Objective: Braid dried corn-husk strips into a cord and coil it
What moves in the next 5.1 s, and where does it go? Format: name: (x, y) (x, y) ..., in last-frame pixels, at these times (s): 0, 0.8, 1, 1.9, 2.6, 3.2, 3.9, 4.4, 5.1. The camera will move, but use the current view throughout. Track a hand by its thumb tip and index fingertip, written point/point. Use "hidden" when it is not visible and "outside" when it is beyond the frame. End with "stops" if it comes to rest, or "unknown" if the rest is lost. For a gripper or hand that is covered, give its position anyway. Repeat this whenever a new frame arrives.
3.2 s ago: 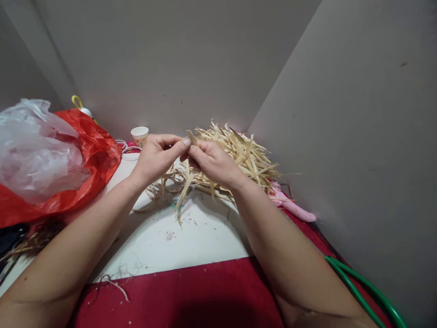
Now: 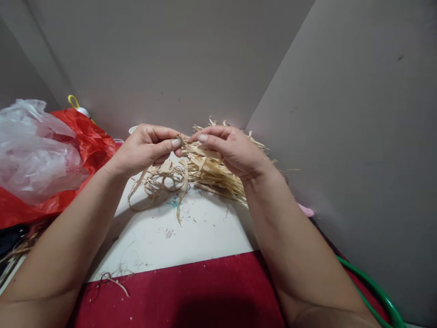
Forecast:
braided corn-husk cord: (184, 146) (184, 138) (180, 139) (168, 148) (180, 145) (176, 154) (181, 149) (183, 155) (187, 153)
left hand: (189, 144)/(187, 145) (173, 137)/(182, 137) (172, 135)/(180, 133) (180, 129)/(179, 132) (192, 136)/(190, 139) (182, 150)/(195, 141) (184, 148)/(190, 148) (183, 145)/(192, 145) (186, 152)/(186, 145)
right hand: (193, 139)/(193, 142) (198, 137)/(198, 142) (188, 143)/(188, 150) (171, 153)/(170, 163) (177, 145)/(184, 145) (182, 137)/(188, 160) (183, 135)/(188, 158) (180, 130)/(186, 151) (176, 150)/(184, 160)

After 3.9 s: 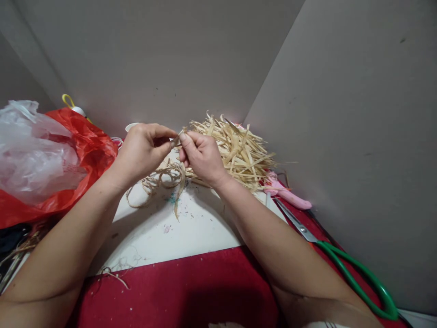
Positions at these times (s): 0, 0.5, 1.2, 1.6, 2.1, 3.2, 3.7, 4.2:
left hand: (177, 145)/(184, 145) (177, 142)/(185, 141) (180, 149)/(180, 142) (180, 150)/(173, 151) (178, 143)/(174, 149) (181, 139)/(175, 143) (182, 129)/(176, 136) (186, 133)/(185, 136)
right hand: (176, 132)/(182, 155) (173, 127)/(180, 148) (169, 147)/(178, 158) (168, 152)/(183, 160) (166, 142)/(179, 154) (172, 141)/(189, 158) (174, 129)/(172, 144) (177, 126)/(164, 125)

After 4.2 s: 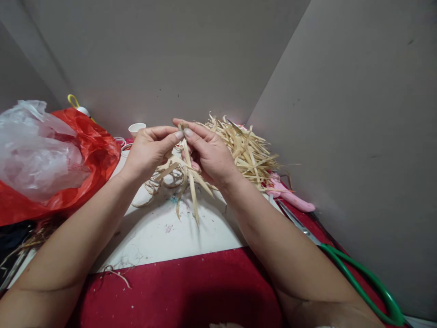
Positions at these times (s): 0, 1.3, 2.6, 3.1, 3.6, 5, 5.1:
braided corn-husk cord: (184, 148) (183, 153) (180, 154) (184, 165) (192, 183) (192, 196) (196, 194)
pink hot glue gun: (285, 193) (285, 193) (285, 193) (283, 189) (282, 187) outside outside
left hand: (190, 133)/(188, 137) (191, 143)/(176, 149) (187, 144)/(173, 150) (194, 159)/(185, 158) (207, 175)/(198, 174) (213, 189)/(205, 190) (214, 187)/(207, 186)
right hand: (180, 126)/(167, 125) (182, 133)/(176, 132) (182, 134)/(185, 143) (186, 138)/(204, 163) (290, 193)/(297, 197) (397, 172)/(391, 168) (373, 180)/(375, 183)

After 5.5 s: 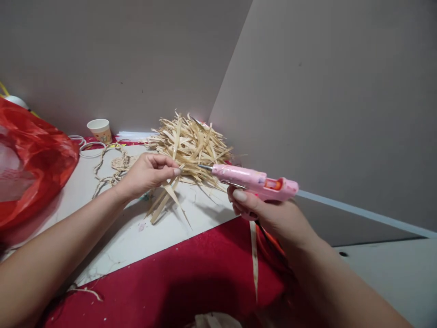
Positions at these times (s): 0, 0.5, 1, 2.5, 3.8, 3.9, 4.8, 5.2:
braided corn-husk cord: (169, 184) (178, 176) (179, 177) (179, 177) (128, 169) (128, 169) (175, 183) (179, 181)
pink hot glue gun: (254, 181) (246, 183) (244, 184) (244, 185) (237, 187) (235, 187) (243, 188) (247, 191)
right hand: (232, 191)/(232, 198) (222, 189)/(215, 176) (220, 190)/(214, 176) (219, 192)/(210, 174) (214, 195)/(205, 177) (212, 197)/(203, 178) (244, 192)/(247, 181) (182, 183)/(186, 181)

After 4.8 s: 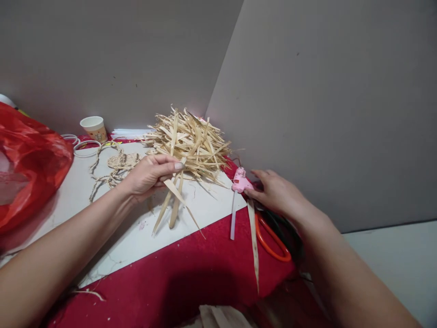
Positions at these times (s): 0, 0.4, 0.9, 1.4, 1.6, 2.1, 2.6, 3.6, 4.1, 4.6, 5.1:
braided corn-husk cord: (175, 180) (178, 178) (180, 173) (180, 169) (171, 169) (169, 168) (173, 170) (181, 164) (187, 173) (180, 174) (177, 170)
left hand: (188, 168)/(179, 170) (189, 168)/(179, 168) (185, 167)/(180, 166) (188, 163)/(181, 162) (185, 158)/(175, 159) (180, 162)/(172, 161) (173, 166)/(178, 164) (170, 175)/(173, 177) (188, 179)/(183, 176) (179, 176)/(173, 169) (181, 171)/(170, 170)
right hand: (243, 187)/(245, 175) (182, 180)/(186, 178) (179, 174)/(186, 175) (178, 172)/(183, 177) (180, 171)/(174, 173) (168, 158)/(172, 175) (171, 160)/(180, 178) (180, 156)/(187, 173) (184, 155)/(188, 168) (177, 161)/(181, 178) (175, 166)/(183, 178)

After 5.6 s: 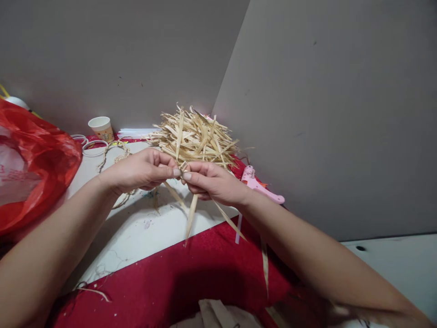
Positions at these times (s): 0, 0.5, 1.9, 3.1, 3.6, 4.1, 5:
braided corn-husk cord: (182, 173) (183, 167) (175, 164) (164, 165) (138, 161) (145, 160) (143, 152)
left hand: (188, 182)/(172, 179) (183, 171)/(178, 177) (188, 158)/(175, 165) (161, 161)/(155, 168) (133, 156)/(137, 159) (138, 145)/(142, 149) (139, 136)/(142, 136)
right hand: (179, 175)/(189, 182) (183, 173)/(191, 184) (183, 171)/(173, 170) (162, 155)/(170, 167) (138, 150)/(144, 157) (147, 142)/(149, 150) (139, 138)/(151, 150)

